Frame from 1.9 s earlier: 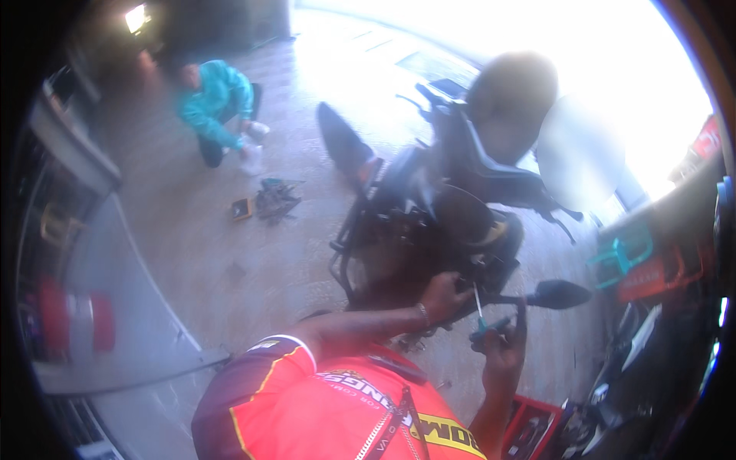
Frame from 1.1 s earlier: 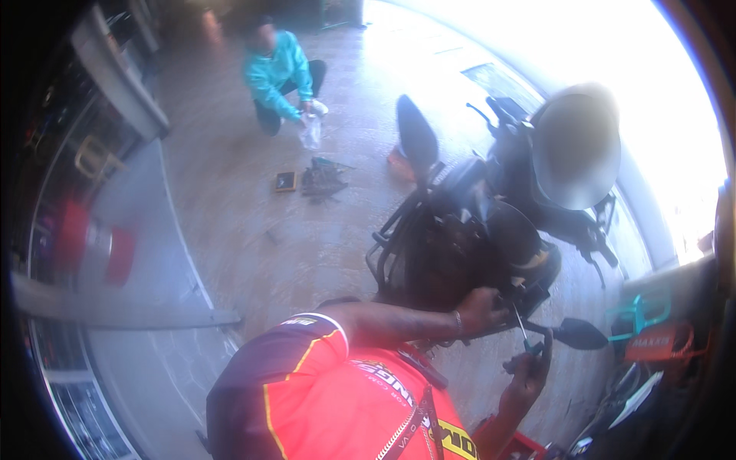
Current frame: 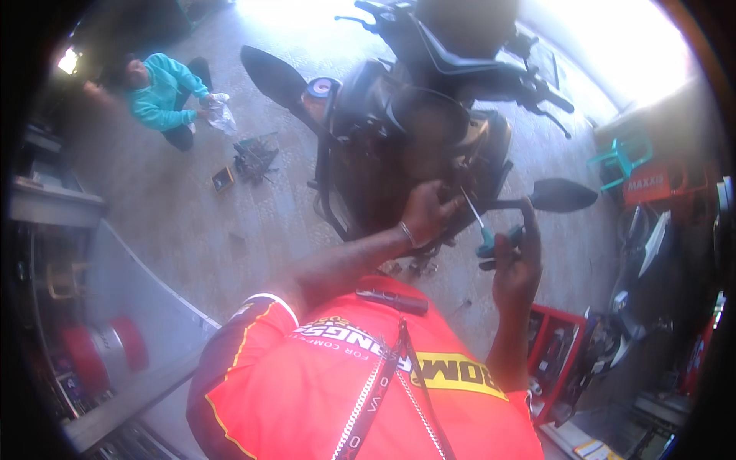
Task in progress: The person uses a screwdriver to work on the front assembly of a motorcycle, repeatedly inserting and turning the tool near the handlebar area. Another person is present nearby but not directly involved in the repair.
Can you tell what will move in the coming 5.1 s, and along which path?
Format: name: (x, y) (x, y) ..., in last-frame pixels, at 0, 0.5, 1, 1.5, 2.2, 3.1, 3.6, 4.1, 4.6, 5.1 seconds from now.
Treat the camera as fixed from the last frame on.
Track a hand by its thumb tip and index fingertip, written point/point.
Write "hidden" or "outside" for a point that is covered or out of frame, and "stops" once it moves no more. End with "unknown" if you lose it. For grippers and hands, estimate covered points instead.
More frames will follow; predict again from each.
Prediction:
teal T-handle screwdriver: (483, 228) (482, 230) (463, 220) (443, 216) (464, 225) (475, 221) (461, 224) (442, 263) (422, 263) (422, 270)
left hand: (463, 202)/(450, 194) (467, 202)/(456, 195) (450, 202)/(437, 197) (436, 205)/(423, 198) (439, 201)/(424, 196) (446, 195)/(432, 193) (439, 199)/(425, 195) (416, 223)/(403, 213) (418, 226)/(405, 217) (416, 228)/(404, 220)
right hand: (501, 236)/(522, 207) (486, 254)/(498, 240) (473, 243)/(476, 221) (449, 237)/(442, 222) (496, 232)/(503, 207) (500, 216)/(486, 207) (479, 250)/(502, 234) (467, 266)/(474, 247) (431, 289)/(447, 276) (430, 297)/(454, 265)

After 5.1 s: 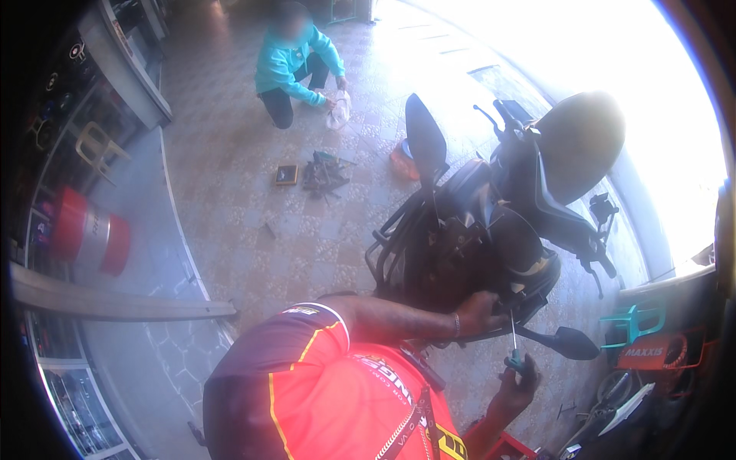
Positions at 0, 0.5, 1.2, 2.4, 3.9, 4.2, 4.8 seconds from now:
teal T-handle screwdriver: (514, 348) (516, 347) (546, 334) hidden (475, 403) hidden hidden
left hand: (505, 319)/(496, 309) (509, 318)/(499, 309) (532, 311)/(527, 301) (534, 311)/(527, 301) (519, 327)/(515, 312) (513, 323)/(513, 304) (481, 334)/(485, 311)
right hand: (512, 366)/(534, 352) (516, 365)/(521, 353) (539, 349)/(564, 337) (530, 311)/(535, 318) (526, 319)/(537, 318) (523, 317)/(533, 315) (515, 314)/(525, 310)

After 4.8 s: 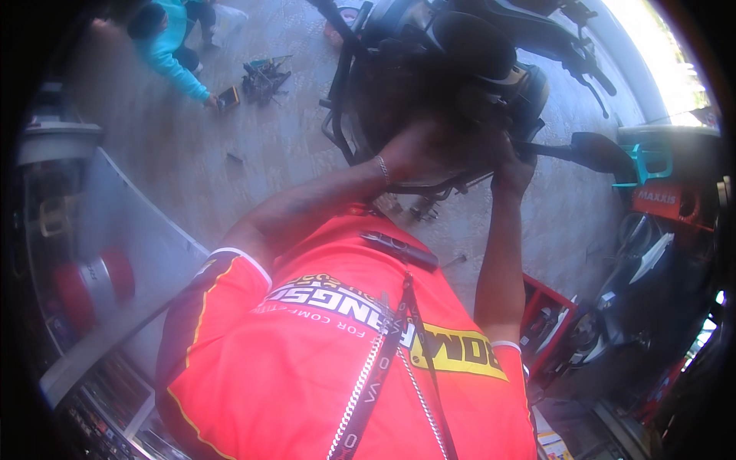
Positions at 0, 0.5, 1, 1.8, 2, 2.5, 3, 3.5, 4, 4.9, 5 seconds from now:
teal T-handle screwdriver: hidden hidden hidden hidden hidden (499, 185) (516, 218) (506, 196) stops
left hand: (456, 171)/(451, 136) (445, 161)/(433, 143) (440, 161)/(433, 148) (452, 154)/(446, 142) (455, 155)/(449, 143) (458, 150)/(453, 140) (451, 149)/(448, 138) (468, 148)/(464, 138) (474, 149)/(469, 137) (480, 150)/(476, 141) (480, 150)/(476, 141)
right hand: (501, 134)/(517, 129) (498, 130)/(503, 126) (500, 135)/(507, 136) (505, 132)/(522, 133) (508, 133)/(526, 133) (515, 136)/(525, 136) (531, 191)/(529, 183) (512, 213)/(517, 208) (514, 215)/(519, 213) (523, 216)/(526, 214) (523, 216)/(526, 214)

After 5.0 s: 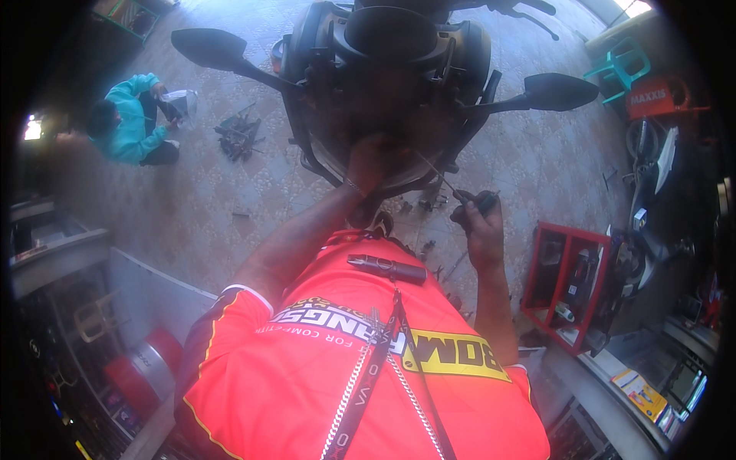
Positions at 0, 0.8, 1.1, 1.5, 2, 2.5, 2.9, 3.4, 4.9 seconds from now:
teal T-handle screwdriver: (450, 186) (457, 191) (449, 190) (453, 185) (447, 185) (438, 193) (455, 195) (466, 197) (338, 137)
left hand: (405, 152)/(399, 144) (409, 158)/(405, 148) (408, 159)/(402, 150) (409, 159)/(403, 152) (408, 157)/(403, 148) (404, 155)/(399, 146) (418, 157)/(412, 147) (428, 159)/(419, 146) (341, 116)/(348, 128)
right hand: (471, 202)/(475, 199) (473, 213)/(475, 206) (466, 219)/(462, 211) (472, 213)/(466, 206) (459, 214)/(455, 206) (437, 209)/(437, 200) (458, 200)/(461, 192) (468, 200)/(471, 192) (337, 142)/(346, 146)

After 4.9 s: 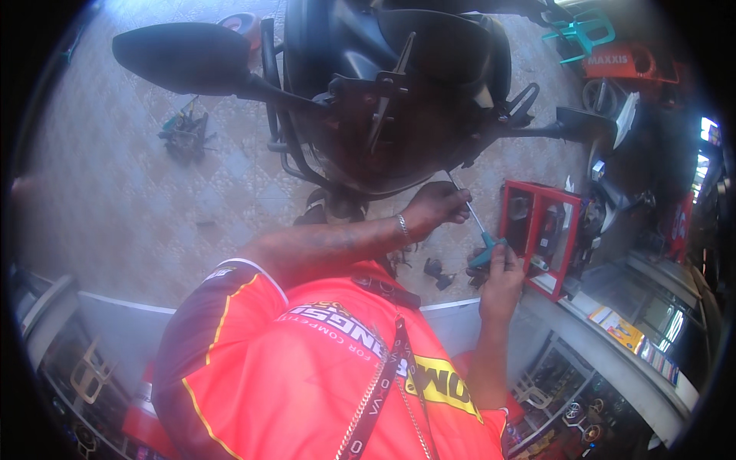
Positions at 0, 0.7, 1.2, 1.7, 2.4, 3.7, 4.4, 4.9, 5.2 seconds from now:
teal T-handle screwdriver: (482, 230) (475, 230) (453, 235) (458, 232) (474, 218) (465, 225) (484, 235) (502, 243) (513, 259)
left hand: (466, 191)/(466, 201) (460, 192)/(461, 201) (450, 194)/(451, 204) (450, 187)/(450, 198) (466, 179)/(463, 192) (458, 177)/(452, 190) (471, 183)/(470, 192) (482, 191)/(480, 198) (486, 195)/(484, 203)
right hand: (496, 246)/(489, 240) (480, 249)/(485, 240) (453, 258)/(463, 247) (473, 243)/(463, 240) (490, 244)/(512, 228) (486, 246)/(499, 231) (517, 247)/(516, 237) (518, 258)/(511, 242) (512, 281)/(522, 258)

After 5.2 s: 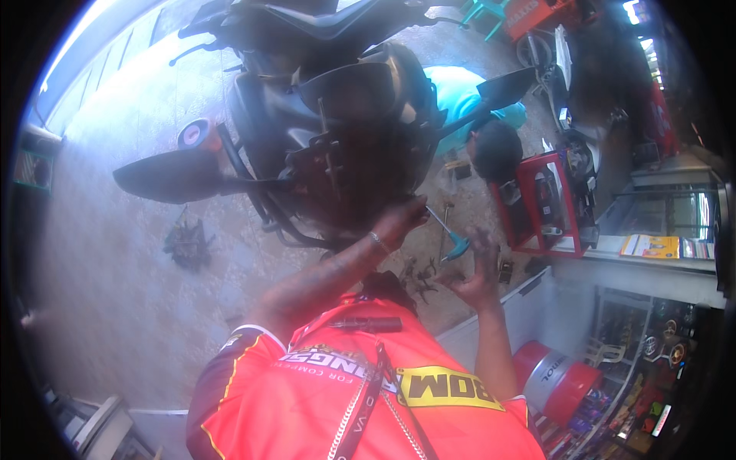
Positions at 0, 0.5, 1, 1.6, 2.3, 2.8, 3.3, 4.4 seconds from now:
teal T-handle screwdriver: (449, 231) (458, 229) (476, 238) (528, 243) (546, 240) (511, 222) (493, 217) (513, 231)
left hand: (419, 196)/(423, 202) (426, 194)/(428, 199) (438, 198)/(439, 201) (484, 206)/(484, 209) (494, 206)/(494, 209) (472, 191)/(473, 193) (453, 182)/(450, 185) (469, 195)/(466, 199)
right hand: (453, 247)/(460, 227) (462, 246)/(477, 226) (486, 248)/(497, 226) (543, 244)/(537, 232) (540, 269)/(554, 246) (529, 232)/(513, 244) (512, 220)/(506, 211) (531, 241)/(516, 233)

